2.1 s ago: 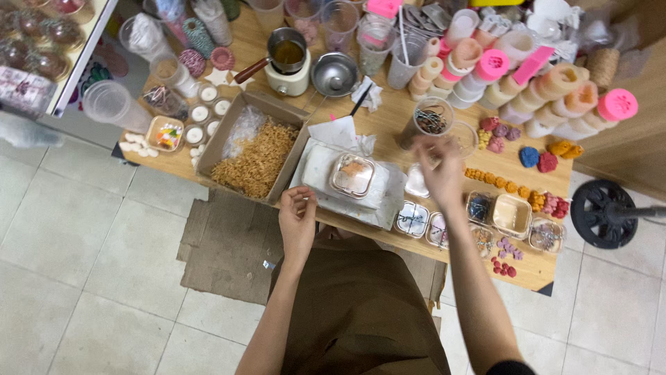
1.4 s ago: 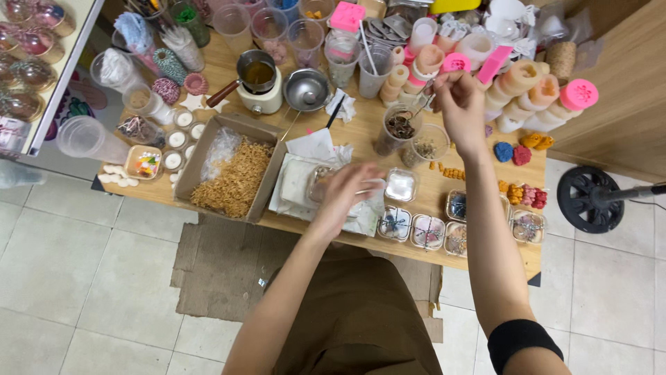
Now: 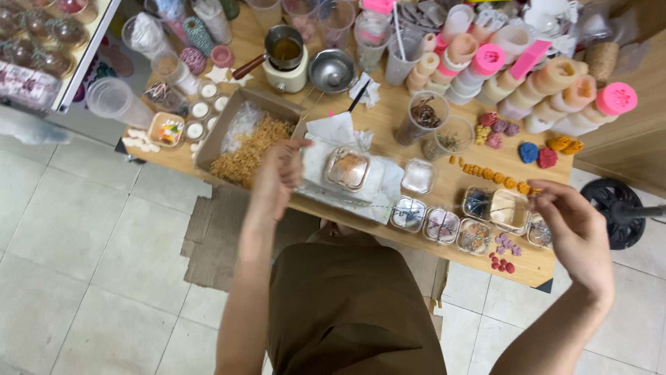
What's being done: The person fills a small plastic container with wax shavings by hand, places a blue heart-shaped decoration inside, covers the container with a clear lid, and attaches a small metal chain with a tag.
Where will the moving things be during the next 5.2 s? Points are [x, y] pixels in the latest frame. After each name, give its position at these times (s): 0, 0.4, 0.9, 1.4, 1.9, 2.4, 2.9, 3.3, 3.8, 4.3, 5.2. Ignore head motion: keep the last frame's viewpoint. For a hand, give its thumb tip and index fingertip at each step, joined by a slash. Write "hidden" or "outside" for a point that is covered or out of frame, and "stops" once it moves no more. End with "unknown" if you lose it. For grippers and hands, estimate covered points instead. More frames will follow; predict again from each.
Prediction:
green and white twine: [414, 207] [380, 202] [372, 213] [362, 232] [360, 223] [361, 216] [350, 226] [348, 232] [348, 239] [348, 240] [374, 217]
left hand: [286, 142]/[309, 143] [363, 209]/[391, 213] [349, 221]/[368, 237] [347, 207]/[372, 211] [349, 209]/[366, 221] [350, 207]/[374, 211] [330, 191]/[355, 203] [313, 182]/[322, 206] [307, 181]/[314, 205] [324, 189]/[327, 203] [375, 222]/[381, 234]
right hand: [539, 200]/[532, 185] [415, 204]/[406, 199] [407, 217]/[399, 214] [388, 240]/[382, 230] [351, 245]/[355, 211] [359, 236]/[356, 236] [360, 247]/[360, 257] [367, 251]/[366, 265] [368, 261]/[372, 275] [366, 263]/[370, 275] [381, 216]/[380, 212]

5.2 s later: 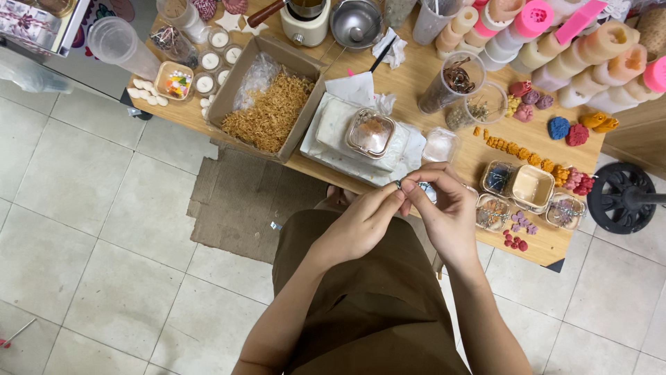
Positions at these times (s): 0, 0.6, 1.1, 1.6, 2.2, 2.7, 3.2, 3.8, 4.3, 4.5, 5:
small square container with clear lid: [369, 132] [369, 132] [369, 132] [369, 132] [369, 132] [372, 130] [380, 146] [380, 179] [379, 183] [377, 189] [370, 182]
green and white twine: [399, 186] [357, 197] [348, 201] [358, 168] [380, 135] [372, 129] [380, 145] [387, 175] [386, 180] [387, 181] [371, 176]
left hand: [401, 192]/[405, 205] [255, 177]/[255, 184] [328, 200]/[334, 194] [347, 154]/[347, 149] [344, 104]/[338, 95] [360, 96]/[349, 76] [384, 134]/[373, 115] [378, 180]/[374, 173] [382, 186]/[381, 182] [379, 191]/[376, 175] [377, 181]/[372, 166]
right hand: [406, 187]/[405, 182] [448, 189]/[443, 206] [364, 193]/[363, 190] [373, 176]/[372, 175] [406, 147]/[410, 141] [370, 162]/[391, 98] [388, 178]/[397, 108] [396, 211]/[387, 137] [405, 212]/[393, 145] [407, 183]/[397, 167] [379, 182]/[372, 166]

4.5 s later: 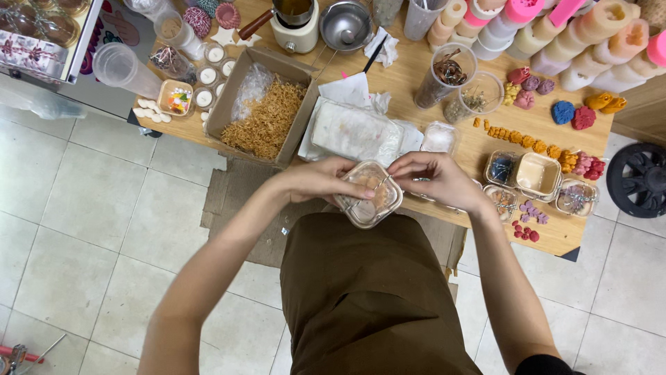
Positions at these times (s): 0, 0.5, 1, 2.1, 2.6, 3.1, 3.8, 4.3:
small square container with clear lid: [368, 194] [363, 187] [338, 162] [316, 144] [325, 154] [329, 168] [337, 181] [355, 179]
green and white twine: [379, 185] [364, 182] [343, 175] [324, 163] [330, 171] [328, 181] [339, 182] [356, 178]
left hand: [369, 196]/[369, 180] [366, 187]/[363, 172] [338, 157]/[329, 150] [312, 142]/[300, 124] [317, 151]/[319, 139] [320, 163]/[338, 167] [337, 178]/[326, 166] [323, 163]/[349, 189]
right hand: [399, 186]/[389, 171] [375, 187]/[367, 172] [359, 197]/[358, 189] [362, 194]/[364, 173] [342, 189]/[336, 181] [360, 173]/[355, 186] [359, 174]/[356, 179] [365, 173]/[361, 167]

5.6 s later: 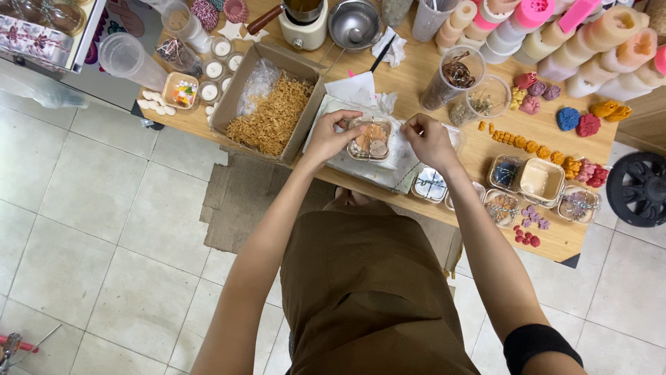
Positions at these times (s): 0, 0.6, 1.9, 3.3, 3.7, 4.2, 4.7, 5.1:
green and white twine: [382, 139] [388, 136] [387, 145] [367, 130] [393, 127] [379, 128] stops
left hand: [364, 130]/[360, 116] [358, 119]/[347, 110] [355, 122]/[357, 120] [351, 98]/[349, 96] [404, 127]/[406, 108] [390, 121]/[396, 110] [376, 108]/[380, 101] [380, 123]/[374, 114]
right hand: [404, 128]/[410, 132] [412, 125]/[416, 123] [411, 125]/[410, 111] [377, 141]/[388, 100] [421, 115]/[411, 85] [425, 86]/[410, 71] [394, 96]/[392, 98] [403, 101]/[390, 91]

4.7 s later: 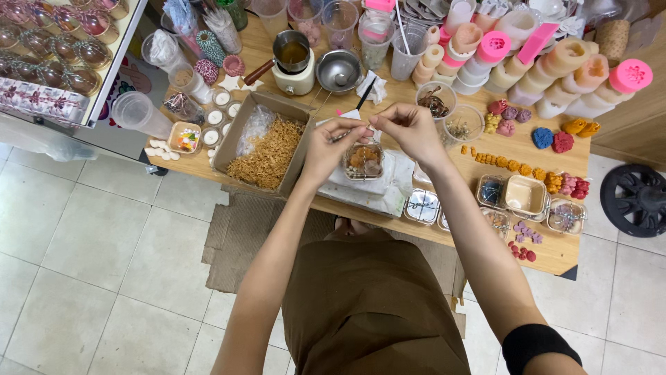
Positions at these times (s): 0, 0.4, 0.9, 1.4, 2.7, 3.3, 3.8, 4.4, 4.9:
left hand: [361, 130]/[364, 125] [365, 143]/[360, 136] [365, 141]/[363, 136] [360, 147]/[361, 136] [338, 163]/[324, 151] [355, 157]/[352, 153] [353, 158]/[349, 153] [360, 158]/[365, 154] [363, 149]/[362, 149]
right hand: [376, 120]/[374, 122] [384, 123]/[372, 116] [381, 126]/[364, 130] [383, 128]/[380, 130] [396, 144]/[399, 134] [376, 152]/[380, 147] [375, 145]/[379, 143] stops

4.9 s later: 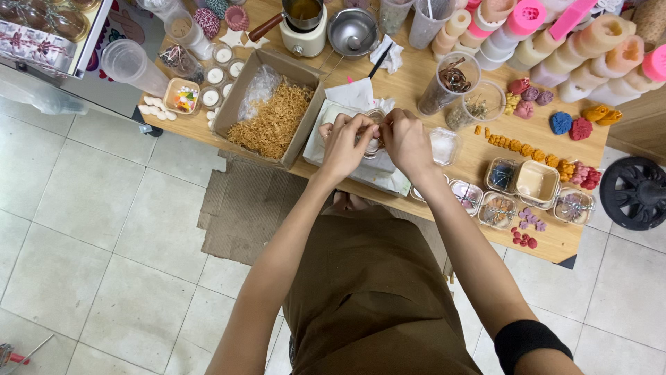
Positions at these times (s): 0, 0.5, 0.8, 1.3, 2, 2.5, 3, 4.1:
left hand: [376, 129]/[375, 128] [373, 132]/[374, 124] [372, 132]/[378, 132] [374, 131]/[378, 122] [385, 142]/[377, 130] [381, 140]/[378, 131] [378, 134]/[375, 126] [375, 133]/[374, 129]
right hand: [384, 125]/[390, 123] [388, 130]/[387, 123] [396, 127]/[392, 116] [391, 130]/[388, 116] [389, 132]/[386, 117] [387, 120]/[382, 111] [384, 124]/[386, 121] [381, 138]/[386, 125]

